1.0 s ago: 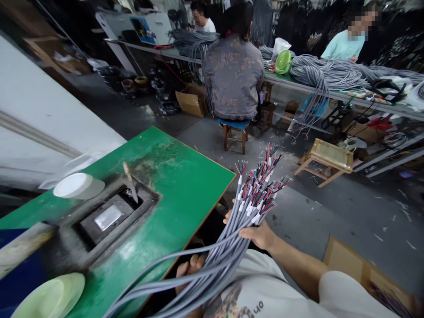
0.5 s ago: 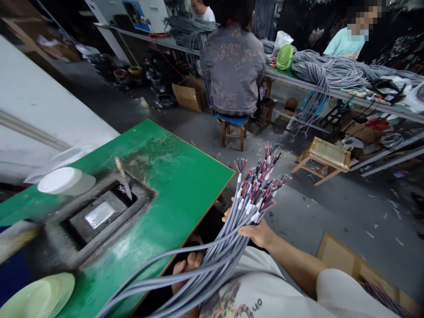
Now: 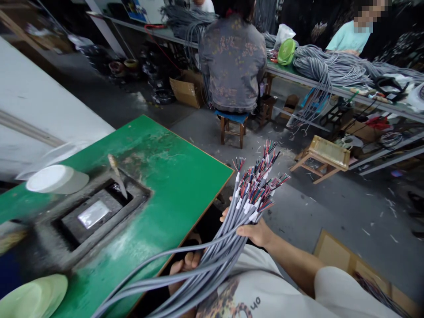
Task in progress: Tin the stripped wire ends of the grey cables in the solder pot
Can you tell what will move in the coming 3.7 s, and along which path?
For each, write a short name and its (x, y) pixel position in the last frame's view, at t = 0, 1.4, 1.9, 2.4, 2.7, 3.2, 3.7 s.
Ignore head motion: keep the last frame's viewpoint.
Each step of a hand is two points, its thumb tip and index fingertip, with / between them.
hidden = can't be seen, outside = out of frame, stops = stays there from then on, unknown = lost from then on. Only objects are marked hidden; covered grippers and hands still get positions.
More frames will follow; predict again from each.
bundle of grey cables with stripped ends: (219, 256) (188, 308) outside hidden hidden hidden hidden
right hand: (238, 233)/(231, 205) (246, 254)/(240, 220) (271, 312)/(258, 304) (188, 282)/(194, 294) (190, 277)/(185, 297) (161, 285)/(186, 302) (157, 287)/outside

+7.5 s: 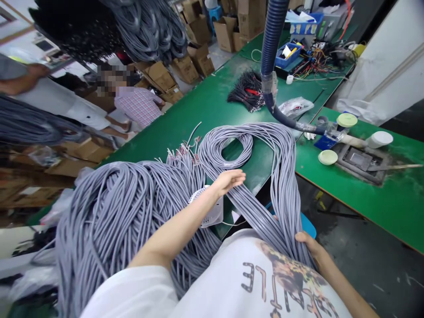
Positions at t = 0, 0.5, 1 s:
bundle of grey cables with stripped ends: (255, 135) (250, 131) (240, 109)
left hand: (239, 173)/(240, 171) (227, 152)/(231, 153) (214, 85)/(218, 89)
right hand: (295, 239)/(281, 227) (296, 235)/(286, 231) (291, 228)/(284, 226)

